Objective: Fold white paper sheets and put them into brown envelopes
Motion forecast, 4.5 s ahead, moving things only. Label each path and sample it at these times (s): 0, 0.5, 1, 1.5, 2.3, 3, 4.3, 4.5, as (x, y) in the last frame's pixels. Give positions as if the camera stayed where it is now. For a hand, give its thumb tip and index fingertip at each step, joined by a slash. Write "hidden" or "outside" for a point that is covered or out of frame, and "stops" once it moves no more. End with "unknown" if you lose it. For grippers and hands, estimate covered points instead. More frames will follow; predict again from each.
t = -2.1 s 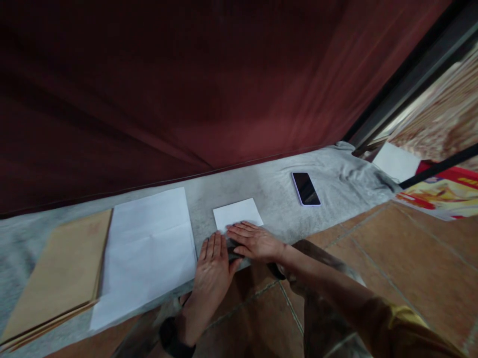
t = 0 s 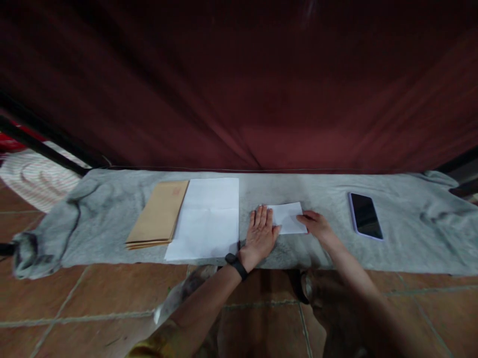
folded white paper: (286, 219) (291, 204) (272, 200) (277, 207) (277, 197) (273, 219) stops
left hand: (279, 228)/(271, 210) (275, 217)/(280, 203) (264, 202)/(267, 203) (255, 198)/(250, 192) (259, 199)/(260, 201) (259, 221)/(254, 204) (276, 249)/(275, 229) (277, 250)/(275, 229)
right hand: (297, 216)/(297, 217) (307, 202)/(299, 206) (289, 211)/(290, 213) (299, 210)/(298, 212) (300, 202)/(296, 199) (291, 221)/(290, 219) stops

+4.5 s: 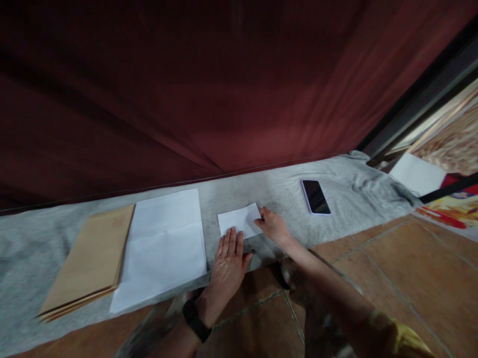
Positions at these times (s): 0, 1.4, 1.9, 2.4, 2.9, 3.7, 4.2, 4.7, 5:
left hand: (248, 254)/(242, 234) (245, 255)/(232, 235) unknown
right hand: (258, 221)/(258, 217) (238, 235)/(243, 216) (240, 235)/(243, 216) (241, 235)/(242, 215) (243, 234)/(242, 217) (253, 232)/(253, 215) (255, 228)/(253, 213) (241, 228)/(237, 216) (239, 231)/(238, 215)

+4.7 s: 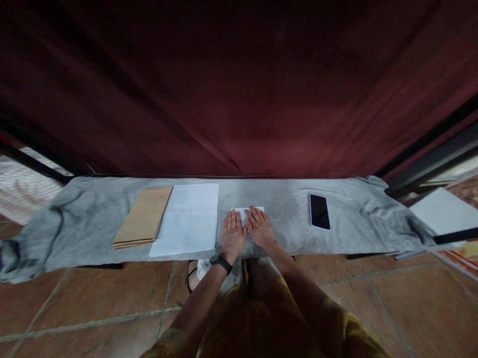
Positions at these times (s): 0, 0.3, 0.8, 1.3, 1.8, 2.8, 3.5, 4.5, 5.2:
folded white paper: (246, 219) (247, 220) (248, 220) (247, 220) (247, 221) (246, 206) (244, 219) (244, 213) (244, 218)
left hand: (244, 226)/(238, 213) (244, 240)/(235, 225) (243, 246)/(234, 231) (244, 248)/(235, 232) (237, 238)/(240, 227) (227, 210)/(224, 206) (237, 223)/(236, 221) (230, 212)/(222, 207) (232, 227)/(229, 213)
right hand: (247, 222)/(246, 211) (246, 224)/(247, 211) (238, 224)/(236, 214) (244, 227)/(243, 215) (254, 226)/(253, 215) (255, 206)/(253, 210) (257, 206)/(257, 209) (255, 221)/(257, 223) (253, 238)/(248, 228)

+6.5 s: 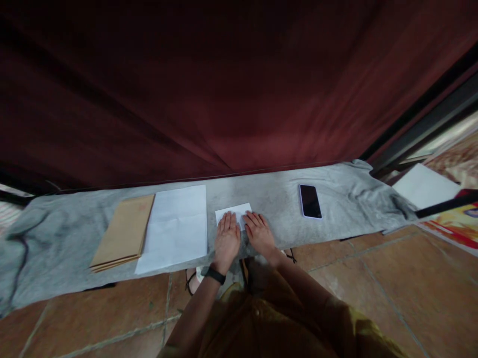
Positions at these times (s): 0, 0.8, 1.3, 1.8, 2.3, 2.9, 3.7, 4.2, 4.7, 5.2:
folded white paper: (235, 217) (233, 219) (234, 216) (233, 200) (234, 218) (236, 219) stops
brown envelope: (125, 229) (125, 229) (125, 229) (125, 229) (125, 229) (125, 229) (125, 229) (127, 231) (158, 226) (194, 221)
left hand: (237, 228)/(235, 215) (227, 232)/(222, 219) (242, 233)/(239, 222) (232, 215)/(232, 214) (235, 229)/(239, 230) (243, 242)/(233, 228) (194, 241)/(187, 228) (130, 246)/(107, 247) unknown
right hand: (247, 228)/(243, 218) (246, 224)/(245, 212) (250, 217)/(248, 208) (249, 206)/(243, 203) (249, 218)/(246, 219) (256, 220)/(254, 212) (237, 248)/(229, 236) (237, 247)/(229, 235) (237, 245)/(229, 233) (236, 227)/(230, 221)

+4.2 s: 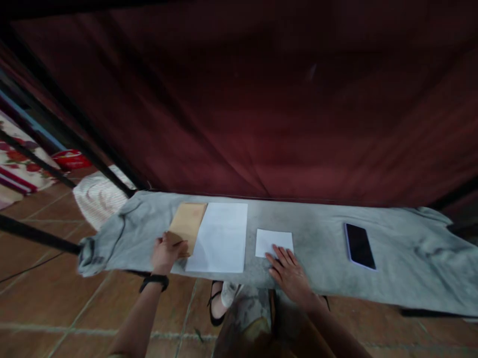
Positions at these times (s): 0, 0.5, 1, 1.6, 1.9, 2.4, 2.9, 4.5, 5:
brown envelope: (186, 228) (210, 230) (242, 232) (271, 240) (284, 243) (288, 287) (266, 285) (283, 311) (296, 340)
right hand: (273, 270)/(266, 255) (272, 269)/(267, 254) (280, 247)/(273, 240) (297, 261)/(290, 264) (303, 264)/(300, 266) (305, 296)/(292, 294) (297, 285)/(294, 282) (329, 355)/(312, 337) unknown

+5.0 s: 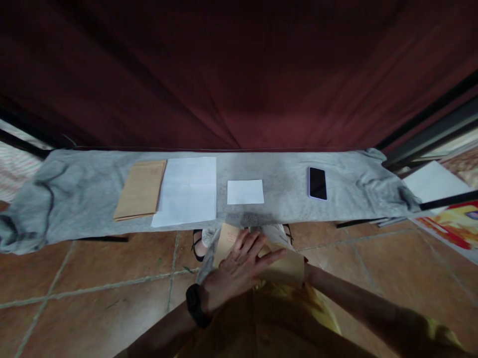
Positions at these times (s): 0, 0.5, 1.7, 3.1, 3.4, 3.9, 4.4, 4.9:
folded white paper: (245, 192) (245, 192) (255, 190) (242, 208) (243, 210) (253, 202) hidden hidden
brown envelope: (260, 259) (221, 234) (191, 215) (210, 213) (215, 211) (224, 203) (233, 185) (243, 178)
left hand: (259, 276)/(280, 251) (225, 246)/(236, 219) (197, 227)/(186, 194) (216, 225)/(214, 195) (219, 224)/(219, 194) (227, 217)/(234, 189) (246, 216)/(243, 215) (258, 210)/(250, 210)

